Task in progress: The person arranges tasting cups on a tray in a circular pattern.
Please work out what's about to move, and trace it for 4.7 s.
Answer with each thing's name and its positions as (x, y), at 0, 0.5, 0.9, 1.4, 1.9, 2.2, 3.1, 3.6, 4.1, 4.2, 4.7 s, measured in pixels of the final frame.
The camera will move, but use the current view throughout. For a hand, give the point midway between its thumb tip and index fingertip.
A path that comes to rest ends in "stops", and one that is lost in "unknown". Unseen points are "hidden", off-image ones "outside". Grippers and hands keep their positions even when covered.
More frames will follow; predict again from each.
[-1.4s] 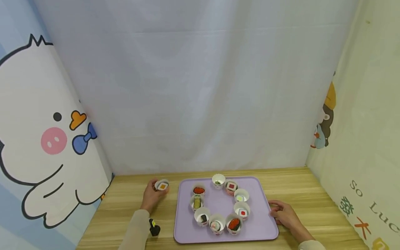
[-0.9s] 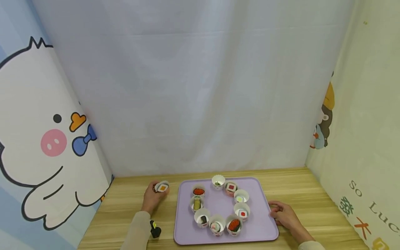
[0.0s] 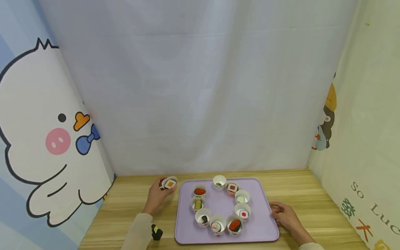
white paper cup with orange-centered sushi roll: (169, 183) (180, 178) (189, 174) (199, 172) (204, 172) (205, 174) (207, 183) stops
left hand: (172, 178) (181, 173) (189, 170) (199, 169) (203, 169) (205, 171) (207, 178) (203, 174) (197, 174) (196, 175) unknown

